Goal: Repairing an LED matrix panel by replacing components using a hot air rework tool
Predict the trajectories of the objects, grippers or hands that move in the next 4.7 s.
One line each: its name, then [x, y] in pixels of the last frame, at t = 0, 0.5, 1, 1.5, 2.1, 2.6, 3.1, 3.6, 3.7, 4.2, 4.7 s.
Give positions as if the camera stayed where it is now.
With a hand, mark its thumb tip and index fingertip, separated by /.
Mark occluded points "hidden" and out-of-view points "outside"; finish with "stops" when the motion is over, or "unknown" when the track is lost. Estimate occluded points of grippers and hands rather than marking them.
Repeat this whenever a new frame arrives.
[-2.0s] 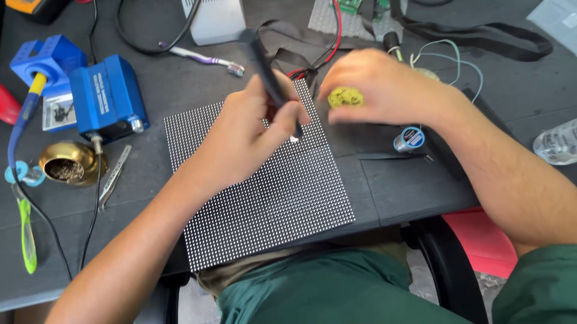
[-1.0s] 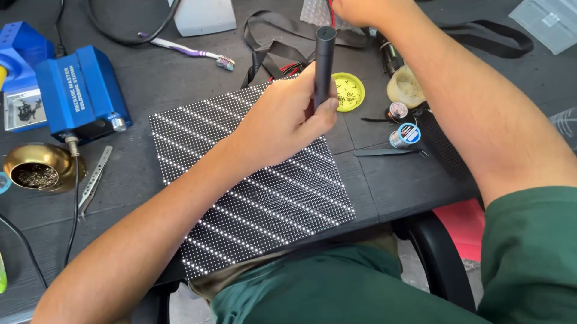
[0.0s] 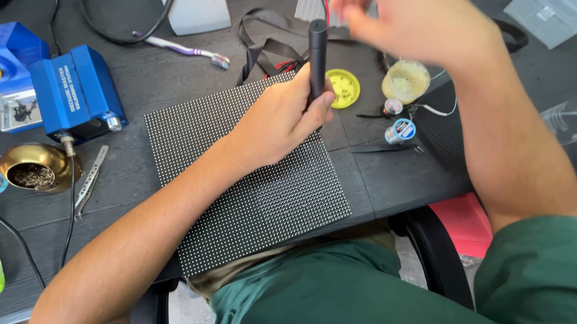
black electric screwdriver: [317, 67] [318, 67] [342, 80] [350, 73] [337, 74] [332, 73] [324, 79] [323, 80] [324, 79] [324, 83] [299, 70]
left hand: [331, 96]/[324, 100] [335, 95]/[332, 99] [350, 113]/[346, 120] [348, 112]/[355, 94] [336, 111]/[338, 98] [334, 111]/[334, 98] [327, 108]/[325, 94] [329, 107]/[324, 92] [328, 106]/[325, 91] [327, 112]/[325, 87] [310, 106]/[308, 85]
right hand: [352, 7]/[340, 20] [339, 131]/[336, 126] [331, 141]/[329, 121] [328, 142]/[342, 130] [328, 141]/[346, 132] [329, 139]/[348, 128] [328, 137]/[346, 129] [329, 131]/[340, 124] [329, 132]/[347, 124] [328, 134]/[343, 127] [329, 96]/[333, 94]

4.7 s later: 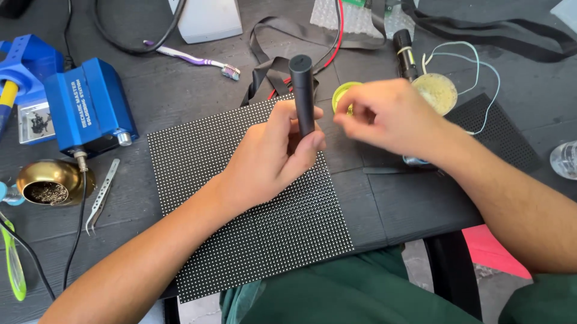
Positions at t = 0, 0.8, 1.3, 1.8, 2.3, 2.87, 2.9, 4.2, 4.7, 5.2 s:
black electric screwdriver: [305, 101] [294, 119] [299, 123] [303, 125] [303, 124] [300, 125] [299, 123] [295, 128] [288, 131] [270, 111]
yellow lid holding tiny screws: [348, 97] [348, 97] [350, 107] [349, 110] [347, 110] stops
left hand: [316, 139]/[314, 116] [304, 151]/[302, 128] [307, 153]/[303, 136] [309, 157]/[300, 141] [310, 157]/[299, 142] [308, 158]/[305, 131] [307, 157]/[306, 128] [307, 157]/[298, 141] [303, 151]/[293, 147] [281, 142]/[282, 136]
right hand: [339, 120]/[344, 117] [344, 103]/[353, 96] [336, 118]/[339, 96] [334, 128]/[336, 99] [333, 131]/[335, 100] [301, 177]/[298, 159] [301, 177]/[299, 159] [303, 171]/[305, 162] [302, 168]/[308, 161] [302, 157]/[306, 155]

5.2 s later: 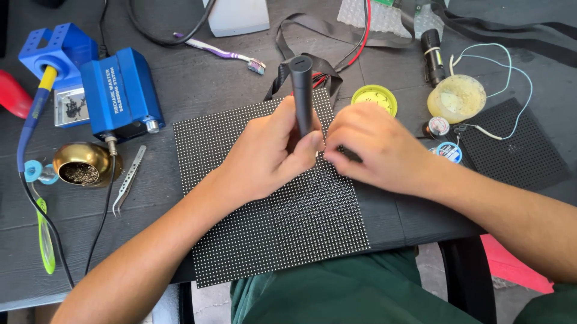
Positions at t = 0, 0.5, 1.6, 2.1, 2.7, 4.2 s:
black electric screwdriver: [304, 101] [295, 117] [303, 125] [304, 124] [301, 126] [306, 135]
left hand: [313, 132]/[313, 127] [310, 145]/[306, 138] [313, 153]/[310, 141] [316, 149]/[299, 146] [318, 149]/[300, 146] [319, 153]/[301, 153]
right hand: [328, 150]/[332, 148] [358, 109]/[370, 103] [323, 174]/[322, 158] [303, 167]/[322, 157] [307, 168]/[322, 165] [310, 166]/[319, 164]

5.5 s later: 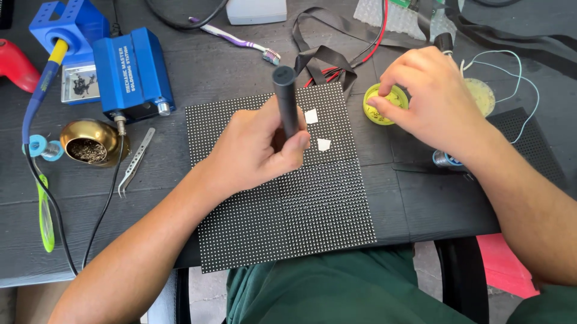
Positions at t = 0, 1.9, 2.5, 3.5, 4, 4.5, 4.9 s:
black electric screwdriver: [288, 106] [290, 108] [299, 119] stops
left hand: [301, 139]/[298, 130] [305, 137]/[301, 129] [308, 145]/[299, 139] [308, 146]/[292, 141] stops
right hand: [371, 101]/[387, 98] [337, 155]/[341, 142] stops

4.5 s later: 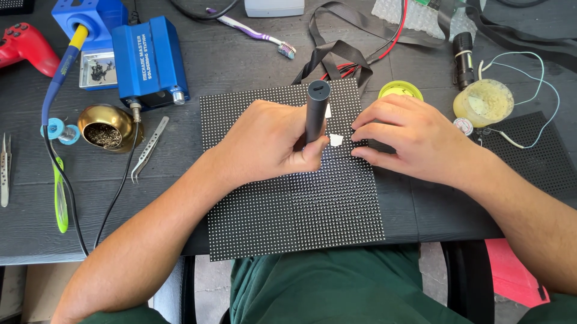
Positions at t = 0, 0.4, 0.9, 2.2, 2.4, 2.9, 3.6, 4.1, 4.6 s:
black electric screwdriver: [316, 115] [316, 115] [315, 116] [274, 110] [274, 111] [284, 118] [294, 124] stops
left hand: [320, 140]/[309, 136] [320, 140]/[309, 136] [322, 139]/[311, 136] [285, 138]/[278, 137] [287, 138]/[278, 138] [293, 140]/[280, 144] [304, 144]/[277, 149] stops
right hand: [353, 153]/[359, 138] [353, 152]/[359, 138] [354, 152]/[359, 138] [300, 153]/[309, 156] [331, 132]/[343, 129] [395, 99]/[410, 99] [333, 159]/[335, 148] stops

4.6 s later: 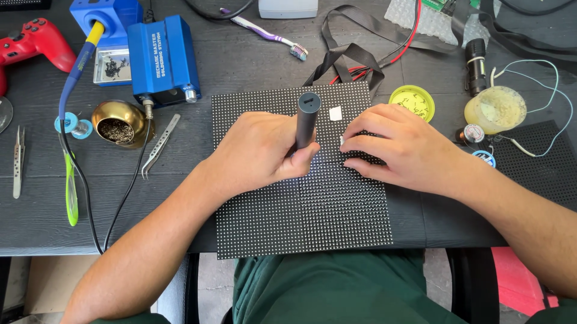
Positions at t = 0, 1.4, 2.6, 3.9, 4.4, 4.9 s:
black electric screwdriver: [306, 124] [302, 124] [280, 87] [299, 90] [293, 85] [295, 87]
left hand: [315, 144]/[291, 147] [314, 144]/[301, 145] [296, 116]/[277, 118] [306, 117]/[295, 119] stops
right hand: [345, 163]/[346, 151] [345, 165]/[346, 152] [292, 164]/[297, 163] [402, 101]/[415, 102] [374, 133]/[381, 127] [357, 160]/[354, 143]

